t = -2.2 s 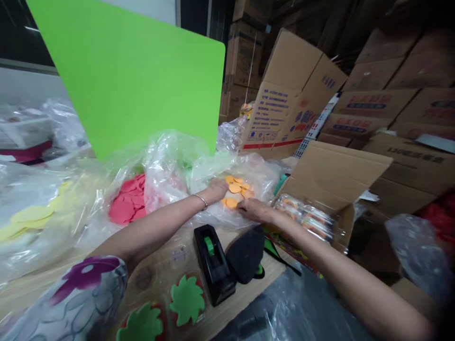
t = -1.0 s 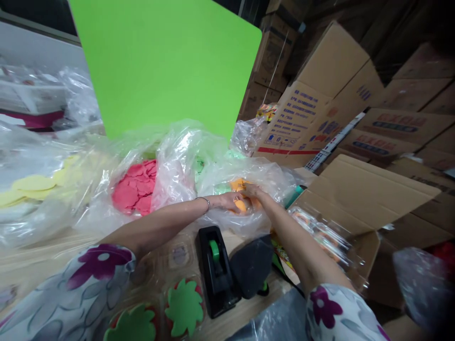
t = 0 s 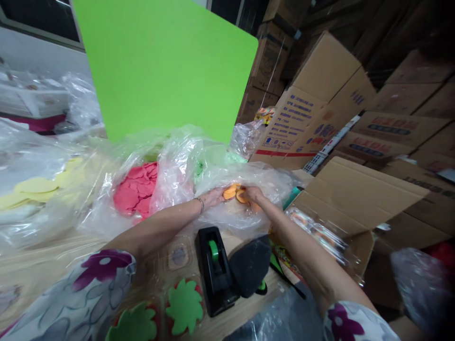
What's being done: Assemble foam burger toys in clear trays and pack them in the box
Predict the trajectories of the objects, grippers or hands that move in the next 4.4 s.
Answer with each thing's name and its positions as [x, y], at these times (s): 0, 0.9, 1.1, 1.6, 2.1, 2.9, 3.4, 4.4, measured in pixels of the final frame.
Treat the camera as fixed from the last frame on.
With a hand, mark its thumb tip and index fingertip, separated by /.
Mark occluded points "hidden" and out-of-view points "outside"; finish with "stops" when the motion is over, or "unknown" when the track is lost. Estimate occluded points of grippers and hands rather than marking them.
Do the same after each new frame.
stack of orange foam discs: [230, 192] [159, 263] [130, 301] [107, 331] outside outside outside outside
orange foam bun disc: hidden hidden hidden [178, 274] [180, 308] hidden hidden [182, 311]
orange foam bun disc: hidden hidden hidden hidden hidden [126, 320] [131, 332] [131, 332]
left hand: [232, 185]/[235, 186] [145, 227]/[169, 235] [102, 270]/[140, 264] [96, 315]/[111, 299] outside/[66, 327] outside outside unknown
right hand: [238, 190]/[239, 189] [164, 292]/[164, 256] [132, 335]/[138, 282] [179, 291]/[175, 276] [183, 295]/[178, 288] outside outside outside

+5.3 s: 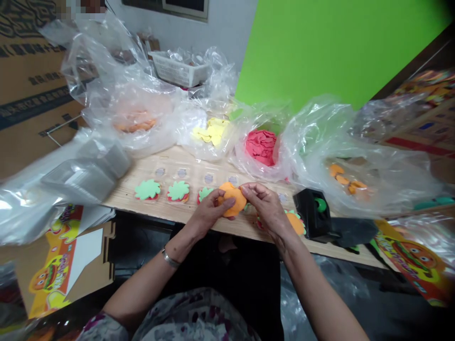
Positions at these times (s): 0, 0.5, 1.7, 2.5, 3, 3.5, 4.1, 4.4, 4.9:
stack of orange foam discs: [232, 200] [219, 196] [245, 200] [252, 198] [217, 196] [218, 195] [204, 198] [200, 198] [205, 188]
orange foam bun disc: hidden hidden hidden [265, 190] [238, 198] hidden hidden hidden hidden
left hand: [236, 200]/[231, 200] [221, 197]/[219, 193] [251, 202]/[244, 193] [250, 195]/[249, 197] [221, 201]/[217, 198] [217, 195]/[212, 192] [196, 186]/[205, 189] [194, 184]/[203, 189] [194, 181]/[206, 183]
right hand: [244, 189]/[240, 189] [282, 191]/[279, 188] [376, 173]/[371, 171] [269, 194]/[266, 193] [239, 195]/[240, 194] [221, 194]/[221, 188] [207, 202]/[198, 196] [206, 202]/[196, 198] [211, 196]/[206, 182]

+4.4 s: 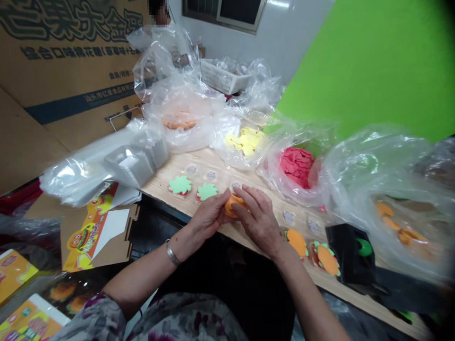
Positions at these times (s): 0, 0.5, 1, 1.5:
stack of orange foam discs: [234, 206] [241, 198] stops
left hand: [232, 191]/[238, 197] [232, 188]/[243, 193] [245, 193]/[248, 193] [248, 196]/[248, 194]
right hand: [238, 211]/[230, 205] [244, 206]/[243, 192] [257, 200]/[249, 198] [254, 202]/[253, 194]

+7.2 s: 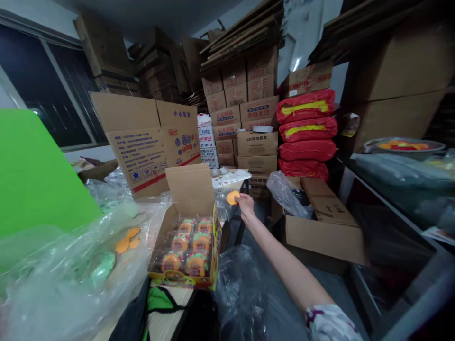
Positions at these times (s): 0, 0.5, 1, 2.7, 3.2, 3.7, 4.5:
small bunch of orange foam discs: hidden hidden hidden hidden [123, 246] [67, 288] outside

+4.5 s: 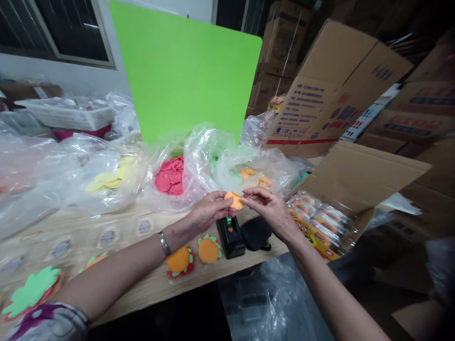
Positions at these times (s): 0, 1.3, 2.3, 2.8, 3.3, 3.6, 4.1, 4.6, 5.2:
small bunch of orange foam discs: [234, 200] [210, 217] [207, 219] [233, 230] [251, 238] [252, 233] [251, 230] [245, 233] [236, 234]
left hand: [235, 200]/[233, 198] [209, 221]/[205, 216] [205, 225]/[206, 214] [231, 242]/[231, 227] [251, 250]/[252, 232] [251, 245]/[251, 229] [252, 242]/[250, 227] [249, 241]/[247, 226] [240, 234]/[239, 229]
right hand: [243, 201]/[243, 194] [234, 228]/[232, 229] [250, 225]/[250, 226] [283, 246]/[276, 243] [278, 244]/[271, 241] [281, 239]/[277, 233] [258, 238]/[255, 235] [252, 242]/[249, 238] [271, 237]/[264, 233]

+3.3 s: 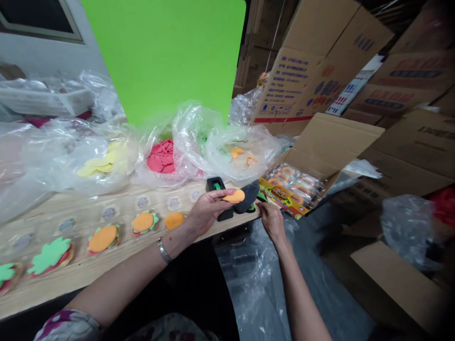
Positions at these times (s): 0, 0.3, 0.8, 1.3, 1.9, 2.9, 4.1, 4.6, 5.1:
small bunch of orange foam discs: [234, 196] [235, 193] [235, 191] [230, 194] [223, 196] [225, 200] [182, 191] [127, 211] [59, 235]
orange foam bun disc: hidden hidden hidden hidden hidden hidden [231, 141] [220, 137] [123, 157]
left hand: [234, 204]/[235, 192] [235, 201]/[235, 190] [236, 199]/[234, 189] [233, 198]/[232, 189] [226, 196]/[226, 193] [228, 202]/[229, 195] [183, 193]/[183, 186] unknown
right hand: [261, 207]/[256, 206] [263, 201]/[260, 198] [241, 196]/[239, 196] [236, 200]/[235, 199] [253, 197]/[249, 197] [260, 203]/[256, 200] unknown

